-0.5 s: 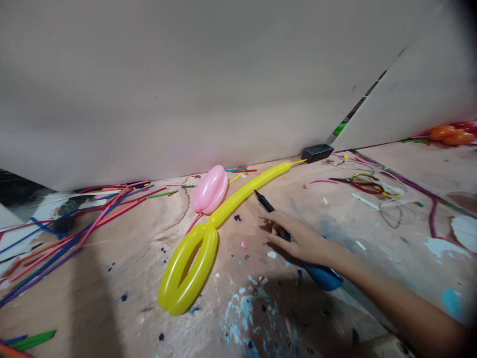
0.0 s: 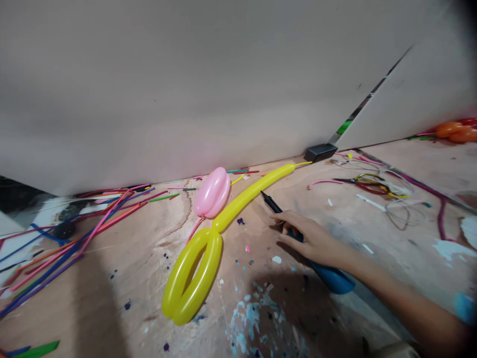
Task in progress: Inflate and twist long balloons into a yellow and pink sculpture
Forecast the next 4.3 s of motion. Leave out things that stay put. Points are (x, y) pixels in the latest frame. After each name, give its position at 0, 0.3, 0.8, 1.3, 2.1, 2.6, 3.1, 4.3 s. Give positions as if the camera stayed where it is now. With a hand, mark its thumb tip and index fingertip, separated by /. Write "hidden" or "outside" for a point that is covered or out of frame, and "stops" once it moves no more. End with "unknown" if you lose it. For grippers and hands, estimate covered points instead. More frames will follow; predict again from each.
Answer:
long yellow balloon: (212, 234) (212, 234) (202, 270) (218, 278) (253, 269) hidden hidden (128, 283)
right hand: (280, 235)/(269, 218) (268, 239)/(256, 227) (215, 239)/(210, 230) (223, 270)/(214, 251) (277, 252)/(261, 235) (233, 342)/(216, 305) (230, 306)/(218, 276) (221, 278)/(217, 265)

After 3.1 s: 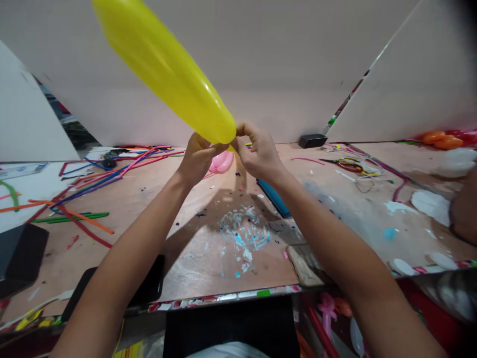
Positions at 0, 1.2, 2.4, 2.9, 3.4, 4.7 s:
long yellow balloon: (186, 89) (182, 131) (221, 143) (229, 153) (191, 141) (196, 116)
left hand: (231, 143)/(228, 135) (227, 153)/(224, 152) (146, 111)/(141, 108) (79, 116)/(83, 122) (213, 150)/(213, 141) (224, 133)/(222, 130)
right hand: (228, 137)/(223, 137) (224, 148)/(222, 150) (243, 143)/(242, 144) (251, 148)/(250, 148) (220, 145)/(216, 144) (224, 146)/(218, 142)

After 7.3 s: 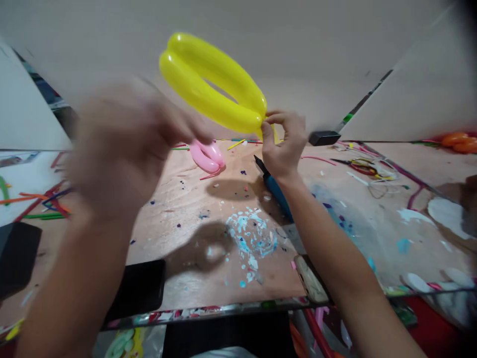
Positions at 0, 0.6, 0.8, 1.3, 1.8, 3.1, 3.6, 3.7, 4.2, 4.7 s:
long yellow balloon: (231, 99) (185, 102) (185, 108) (204, 135) (189, 133) (172, 127) (185, 108) (181, 105) (165, 107) (192, 140)
left hand: (154, 105)/(179, 114) (238, 142)/(233, 135) (238, 143)/(234, 134) (218, 127)/(217, 130) (183, 86)/(191, 106) (228, 142)/(219, 144) (232, 155)/(228, 145) (232, 160)/(230, 151) (233, 155)/(228, 154) (230, 154)/(223, 153)
right hand: (265, 124)/(260, 120) (231, 141)/(229, 143) (234, 141)/(230, 134) (230, 164)/(236, 154) (231, 171)/(238, 182) (222, 164)/(227, 150) (226, 160)/(228, 162) (231, 157)/(232, 168) (230, 160)/(230, 172) (231, 161)/(231, 154)

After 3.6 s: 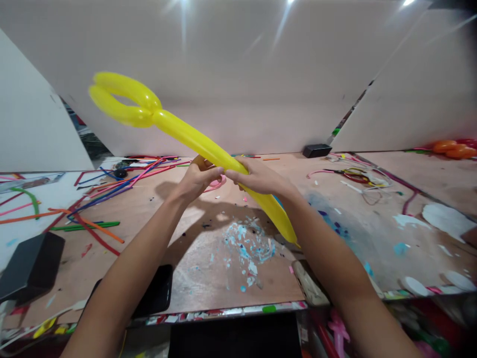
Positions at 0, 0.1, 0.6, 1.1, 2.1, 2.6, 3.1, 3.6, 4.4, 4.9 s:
long yellow balloon: (190, 136) (187, 135) (175, 136) (195, 158) (194, 159) (225, 165) (234, 165) (231, 160) (228, 156) (231, 144)
left hand: (227, 170)/(224, 162) (227, 173)/(226, 166) (229, 169)/(225, 169) (227, 169)/(222, 168) (176, 136)/(174, 139) (204, 177)/(210, 164) (218, 179)/(220, 179) (227, 184)/(231, 174) (219, 182)/(223, 175) (219, 165)/(218, 161)
right hand: (223, 174)/(226, 175) (226, 171)/(228, 180) (227, 174)/(227, 184) (228, 175)/(228, 169) (230, 179)/(234, 175) (247, 155)/(248, 154) (242, 156)/(248, 149) (238, 149)/(244, 145) (243, 166)/(231, 168) (255, 137)/(244, 155)

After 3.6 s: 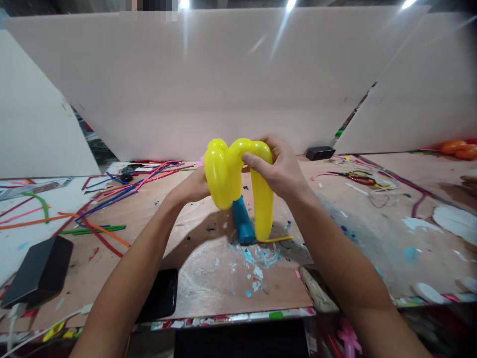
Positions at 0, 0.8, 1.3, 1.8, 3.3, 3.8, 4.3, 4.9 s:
long yellow balloon: (236, 164) (233, 161) (235, 149) (232, 154) (233, 168) (225, 178) (226, 181) (228, 195)
left hand: (232, 189)/(236, 178) (224, 186)/(227, 179) (224, 169)/(223, 165) (212, 158)/(219, 149) (238, 190)/(231, 159) (235, 187)/(229, 176) (228, 178)/(230, 148) (222, 183)/(236, 163)
right hand: (243, 154)/(249, 150) (248, 170)/(236, 173) (260, 143)/(249, 160) (252, 152)/(230, 158) (244, 160)/(250, 150) (231, 175)/(230, 164) (239, 180)/(231, 172) (241, 181)/(228, 163)

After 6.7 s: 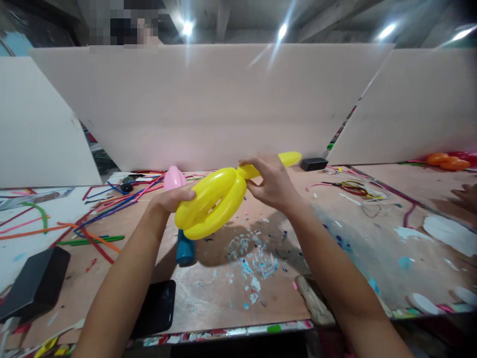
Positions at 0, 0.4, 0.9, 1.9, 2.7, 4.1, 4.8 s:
long yellow balloon: (218, 197) (225, 189) (223, 164) (222, 187) (216, 160) (235, 153) (219, 174)
left hand: (199, 191)/(219, 190) (203, 177)/(214, 169) unknown
right hand: (248, 177)/(240, 167) (258, 176)/(245, 165) (257, 169)/(251, 157) (242, 175)/(239, 150) (221, 181)/(220, 165) (237, 180)/(233, 157) (233, 192)/(222, 172)

